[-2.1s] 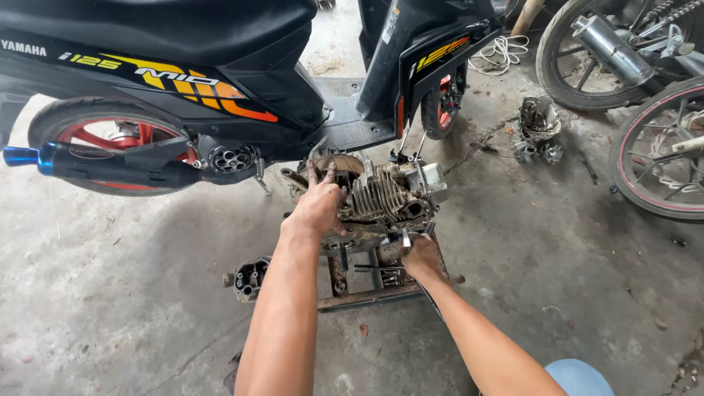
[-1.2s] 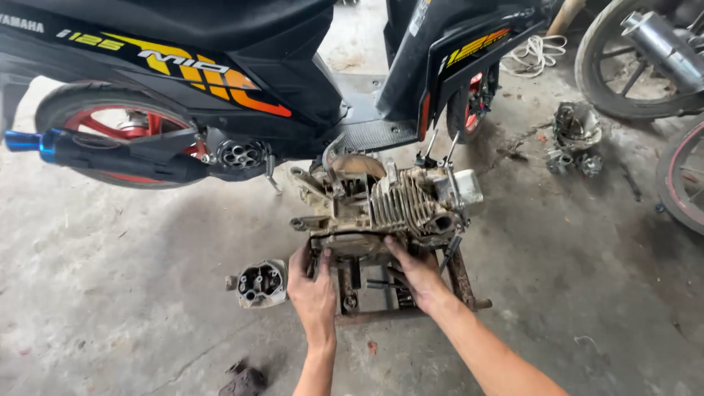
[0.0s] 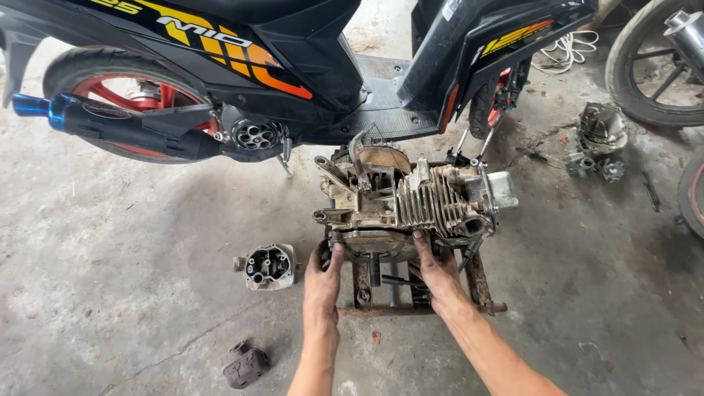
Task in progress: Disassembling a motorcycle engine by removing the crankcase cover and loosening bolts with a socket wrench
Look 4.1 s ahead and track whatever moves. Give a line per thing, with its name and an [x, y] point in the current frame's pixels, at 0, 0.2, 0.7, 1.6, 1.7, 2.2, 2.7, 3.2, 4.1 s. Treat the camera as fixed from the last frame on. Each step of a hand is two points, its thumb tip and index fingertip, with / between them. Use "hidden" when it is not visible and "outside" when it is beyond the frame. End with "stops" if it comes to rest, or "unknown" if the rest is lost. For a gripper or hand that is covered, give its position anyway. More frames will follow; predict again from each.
left hand: [344, 243]/[317, 249] [342, 244]/[318, 250] [331, 236]/[341, 244] [336, 230]/[336, 242] [339, 229]/[336, 239] [338, 228]/[332, 238] [344, 225]/[323, 245] [353, 223]/[327, 241] [351, 221]/[327, 239]
right hand: [411, 239]/[438, 248] [412, 242]/[409, 239] [412, 240]/[407, 245] [411, 229]/[434, 243] [410, 227]/[428, 238] [410, 227]/[431, 238] [417, 217]/[427, 237] [410, 230]/[426, 242] [410, 227]/[423, 237]

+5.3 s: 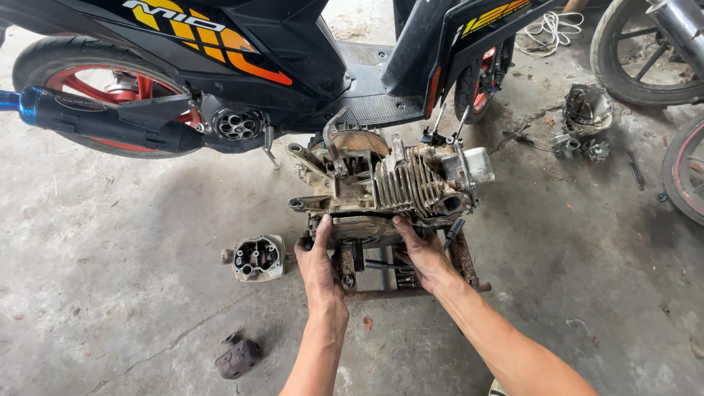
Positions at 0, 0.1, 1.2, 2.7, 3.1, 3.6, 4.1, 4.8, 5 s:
left hand: [330, 214]/[307, 230] [330, 212]/[307, 229] [329, 218]/[307, 234] [323, 220]/[313, 226] [329, 216]/[315, 222] [343, 222]/[309, 250] [346, 230]/[321, 244] [330, 259]/[348, 244] [325, 279]/[344, 256]
right hand: [395, 222]/[413, 234] [396, 221]/[414, 233] [397, 224]/[414, 236] [397, 227]/[425, 233] [392, 227]/[422, 236] [388, 222]/[420, 230] [393, 291]/[402, 285] [333, 275]/[351, 275] [325, 292]/[343, 292]

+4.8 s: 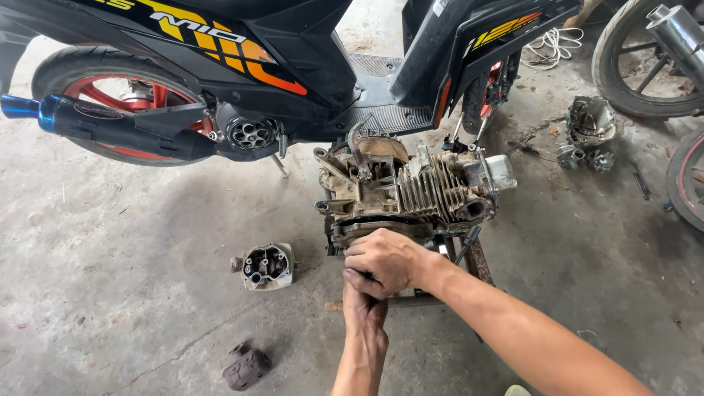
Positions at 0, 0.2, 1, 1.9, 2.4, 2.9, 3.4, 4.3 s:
left hand: [341, 259]/[358, 244] [335, 279]/[353, 257] [346, 268]/[361, 266] [321, 224]/[336, 248] [342, 220]/[324, 224] [341, 221]/[332, 224] [340, 218]/[326, 227] [341, 222]/[328, 232]
right hand: [348, 273]/[365, 273] [340, 289]/[357, 290] [340, 287]/[356, 289] [416, 247]/[420, 237] [402, 231]/[421, 229] [404, 233]/[427, 235] [404, 222]/[407, 229] [408, 228]/[402, 227]

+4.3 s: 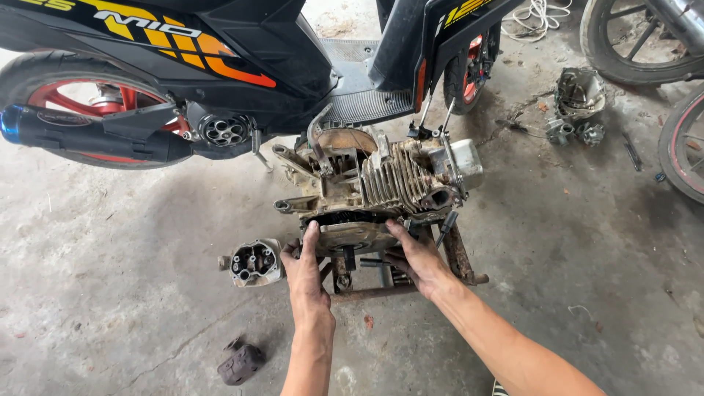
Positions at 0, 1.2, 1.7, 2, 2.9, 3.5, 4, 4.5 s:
grey metal crankcase cover: [350, 236] [348, 276] [351, 284] [364, 373] [352, 368] [341, 313] [319, 311] [328, 319]
left hand: [314, 229]/[307, 238] [306, 266]/[312, 268] [270, 319]/[271, 268] outside/[209, 346] outside/[192, 341] [259, 324]/[281, 313] [241, 305]/[252, 296] [262, 308]/[264, 295]
right hand: [387, 229]/[384, 227] [390, 267]/[393, 285] [397, 304]/[425, 266] outside/[450, 287] outside/[433, 294] [392, 310]/[396, 295] [414, 218]/[425, 219] [414, 217]/[430, 229]

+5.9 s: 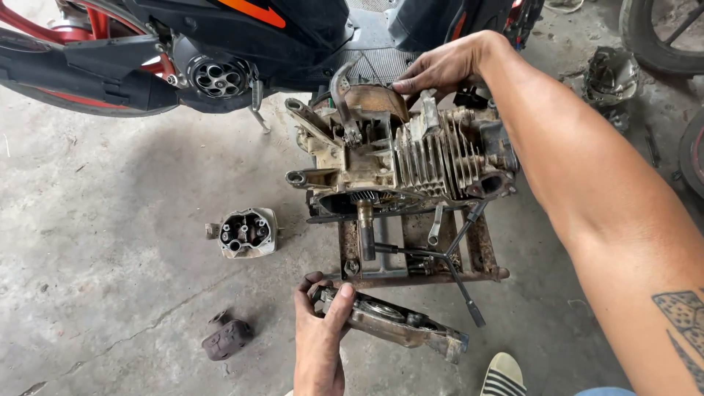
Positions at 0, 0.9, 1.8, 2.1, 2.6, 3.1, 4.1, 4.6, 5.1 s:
grey metal crankcase cover: [391, 321] [395, 318] [398, 314] [401, 310] [401, 311] [401, 308] [396, 304] stops
left hand: [349, 292]/[321, 276] [360, 292]/[327, 277] [368, 288]/[333, 273] [371, 283]/[336, 269] [369, 283]/[336, 270] [369, 283]/[337, 271] [360, 279]/[329, 266] stops
right hand: [397, 88]/[402, 105] [383, 92]/[384, 85] [402, 93]/[386, 94] [384, 89]/[378, 94] [381, 89]/[380, 92] [347, 90]/[373, 86] [341, 93]/[367, 89] [374, 89]/[384, 94] [389, 87]/[390, 98]

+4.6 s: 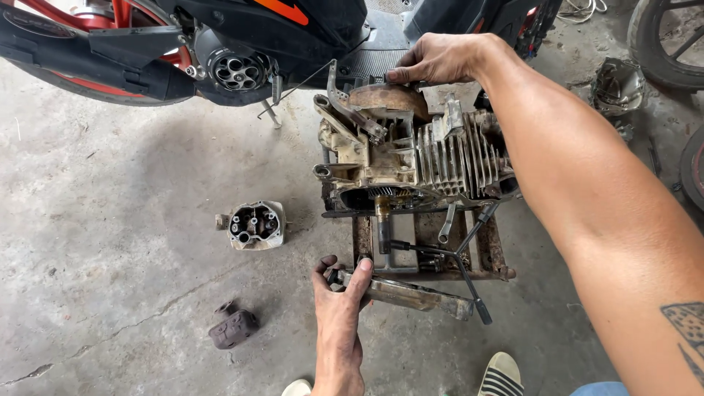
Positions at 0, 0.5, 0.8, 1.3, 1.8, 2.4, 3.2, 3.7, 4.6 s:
grey metal crankcase cover: [401, 294] [401, 294] [403, 294] [396, 301] [396, 300] [398, 301] [397, 302] [379, 284] [436, 248]
rusty round flywheel: [389, 100] [392, 100] [385, 100] [382, 103] [382, 97] [383, 94] [393, 100] [393, 140] [393, 140]
left hand: [370, 268]/[337, 255] [367, 268]/[336, 258] [371, 272]/[334, 252] [363, 277]/[325, 254] [365, 277]/[326, 252] [368, 277]/[329, 252] [370, 272]/[333, 252] [361, 260]/[316, 239] [387, 209]/[365, 208]
right hand: [389, 81]/[397, 87] [404, 80]/[404, 92] [393, 80]/[394, 82] [331, 90]/[364, 81] [388, 79]/[395, 86] [377, 73]/[391, 67] [372, 79]/[381, 80] [436, 192]/[436, 182] [465, 262]/[468, 252]

